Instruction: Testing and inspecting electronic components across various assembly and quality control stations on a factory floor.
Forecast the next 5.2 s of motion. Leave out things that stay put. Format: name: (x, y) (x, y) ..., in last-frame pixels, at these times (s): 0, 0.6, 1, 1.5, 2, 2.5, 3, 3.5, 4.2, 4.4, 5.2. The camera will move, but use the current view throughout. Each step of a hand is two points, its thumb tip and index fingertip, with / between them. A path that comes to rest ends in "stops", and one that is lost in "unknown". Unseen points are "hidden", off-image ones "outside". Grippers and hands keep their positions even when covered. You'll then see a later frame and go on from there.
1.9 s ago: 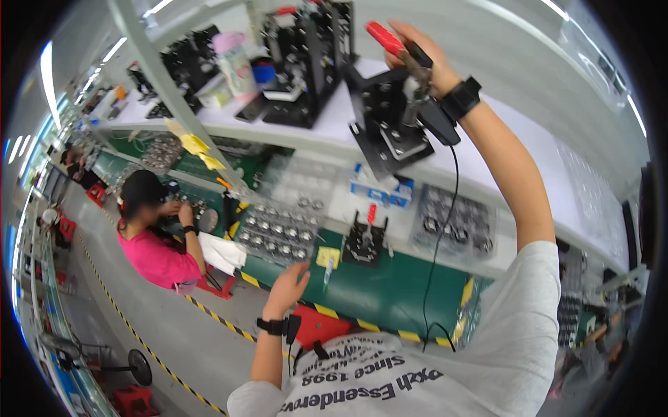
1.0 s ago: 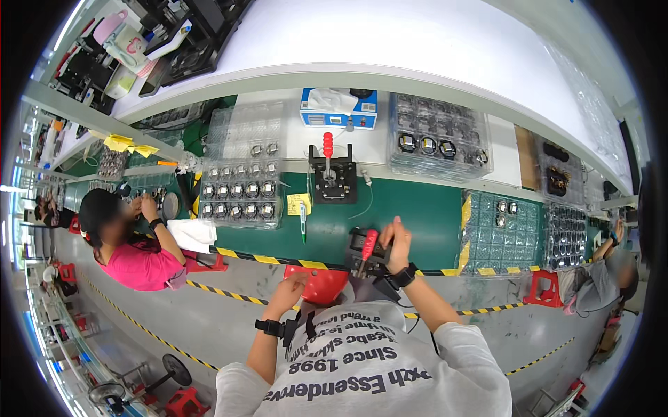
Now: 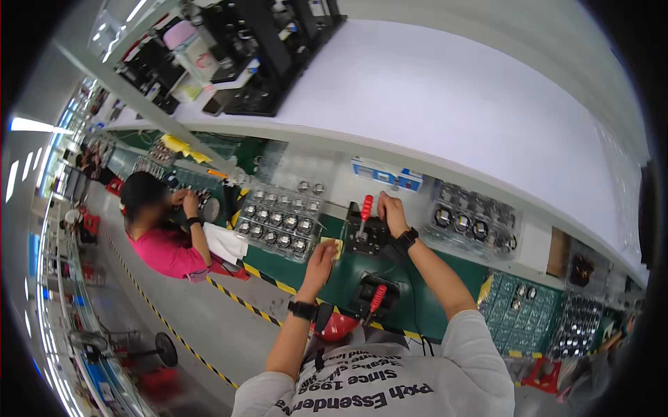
black toggle press with red handle: (366, 229) (317, 249) (291, 139) (377, 33) (329, 105) stops
clear air tube with connector: (395, 256) (395, 256) (395, 256) (395, 256) (395, 256) (383, 271) (351, 262) (373, 234) (415, 273) (412, 267) (413, 261)
left hand: (330, 250)/(333, 243) (274, 359)/(276, 356) (272, 366)/(274, 361) (284, 372)/(284, 368) (293, 364)/(296, 358) (309, 367)/(311, 365) (309, 378)/(311, 375) (330, 314)/(334, 306) (369, 255)/(362, 282) (364, 253)/(360, 281) (363, 248)/(360, 275)
right hand: (384, 193)/(381, 212) (342, 187)/(358, 226) outside outside (405, 62)/(411, 46) (399, 251)/(397, 246) (362, 274)/(359, 273) (365, 260)/(365, 258) (426, 327)/(425, 324) (395, 322)/(395, 320) (393, 310)/(388, 308)

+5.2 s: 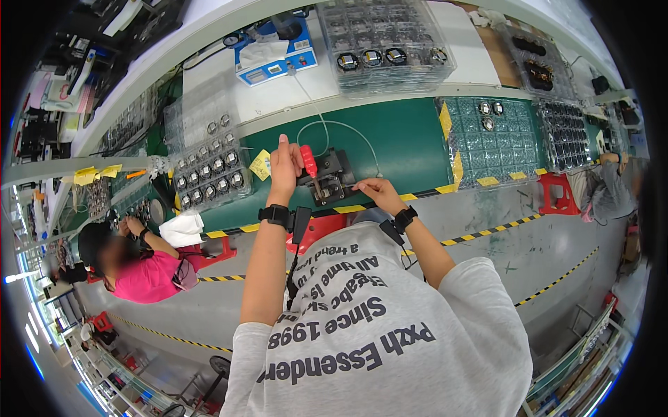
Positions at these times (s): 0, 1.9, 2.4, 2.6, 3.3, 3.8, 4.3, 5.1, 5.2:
black toggle press with red handle: (327, 176) (315, 158) (282, 138) stops
clear air tube with connector: (355, 130) (342, 117) (336, 130) stops
cream thermos bottle with pink print: (68, 97) (68, 97) (68, 97) (68, 97) (68, 97) (76, 91) (103, 212) (179, 204) (192, 199)
pink thermos cap with loop handle: hidden hidden hidden hidden hidden (42, 90) (69, 222) (140, 206) (135, 209)
left hand: (281, 135)/(298, 164) (284, 121)/(288, 147) (196, 116)/(198, 113) (99, 119)/(96, 110) (97, 85)/(94, 82) unknown
right hand: (362, 185)/(356, 187) (342, 179)/(342, 185) (335, 142)/(331, 140) (357, 119)/(350, 112) (407, 159)/(406, 146) (393, 186)/(393, 171) (159, 236)/(142, 188) (191, 227)/(182, 177) (195, 220)/(181, 176)

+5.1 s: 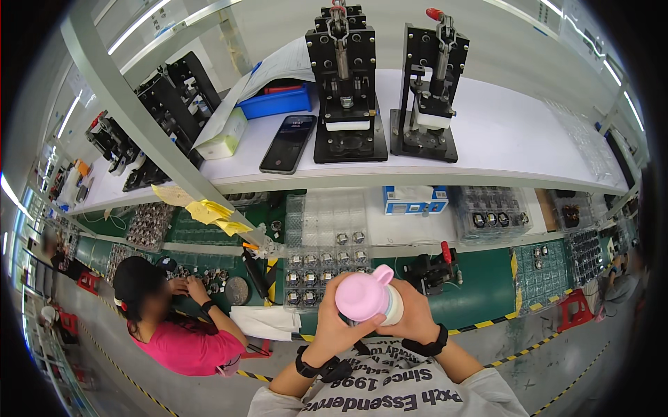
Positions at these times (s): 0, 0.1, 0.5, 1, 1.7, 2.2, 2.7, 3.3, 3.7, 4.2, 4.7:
cream thermos bottle with pink print: (386, 305) (383, 303) (375, 299) (374, 309) (390, 330) (427, 343) (431, 345) stops
pink thermos cap with loop handle: (361, 296) (348, 297) (309, 277) (341, 272) (246, 383) (268, 316) (279, 311) (293, 311) (285, 310) (288, 311) (291, 311)
left hand: (382, 318)/(354, 275) (375, 311)/(339, 275) (318, 305)/(308, 254) (368, 286)/(323, 251) outside/(241, 346) (276, 320)/(261, 306) (295, 315)/(260, 300) (310, 320)/(278, 297) (301, 317)/(271, 298) (305, 318)/(274, 298) (309, 319)/(278, 298)
right hand: (375, 328)/(384, 282) (377, 323)/(387, 281) (371, 330)/(383, 282) (371, 330)/(381, 286) (383, 321)/(407, 283) (423, 333)/(450, 321) (430, 334)/(451, 320) (436, 334)/(459, 319) unknown

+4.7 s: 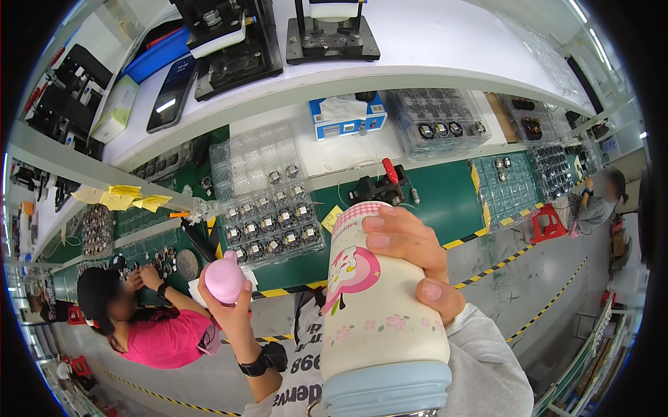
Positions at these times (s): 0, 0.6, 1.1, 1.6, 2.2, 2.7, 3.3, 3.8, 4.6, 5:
cream thermos bottle with pink print: (383, 308) (381, 309) (379, 311) (379, 313) (382, 315) (391, 311) (401, 306) (400, 311) stops
pink thermos cap with loop handle: (224, 279) (228, 280) (233, 278) (238, 275) (240, 277) (243, 275) (248, 272) (252, 272) stops
left hand: (247, 282)/(210, 268) (250, 284)/(212, 268) (257, 284)/(219, 265) (258, 282)/(225, 262) (259, 284)/(227, 263) unknown

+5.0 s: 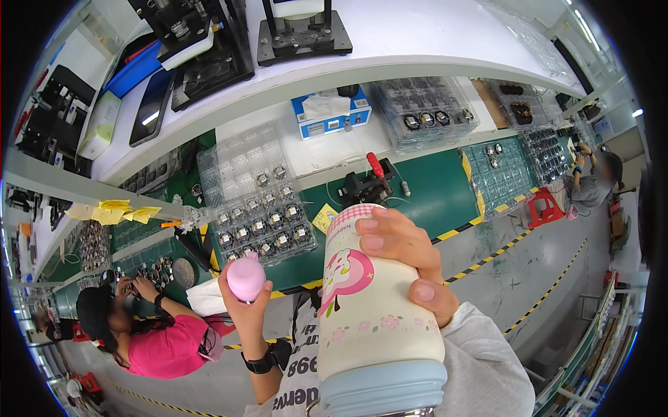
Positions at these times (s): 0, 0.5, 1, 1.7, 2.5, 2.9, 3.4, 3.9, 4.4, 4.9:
cream thermos bottle with pink print: (378, 309) (373, 309) (355, 309) (316, 235) (323, 248) (318, 253) (288, 245) (106, 115) (120, 105) (149, 53)
pink thermos cap with loop handle: (247, 279) (245, 284) (220, 392) (319, 316) (251, 259) (267, 241) (233, 230) (79, 86) (88, 76) (116, 7)

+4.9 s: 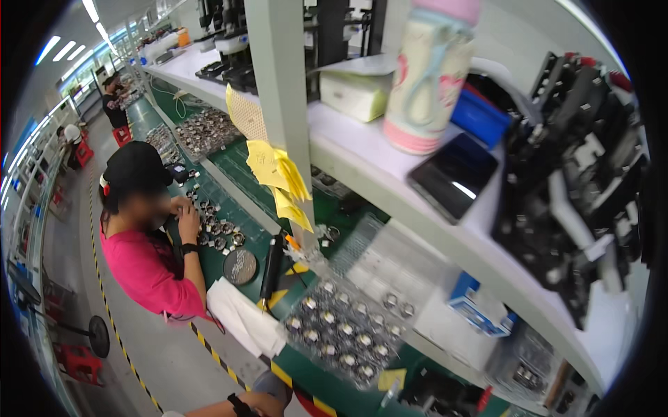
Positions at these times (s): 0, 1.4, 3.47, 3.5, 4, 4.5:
left hand: (277, 416)/outside (327, 386)/(334, 375) (341, 400)/(353, 401) (343, 401)/(355, 401) (348, 405)/(366, 401) (345, 404)/(360, 400)
right hand: (350, 413)/(351, 412) outside outside outside (404, 416)/(433, 410) (495, 375)/(496, 369)

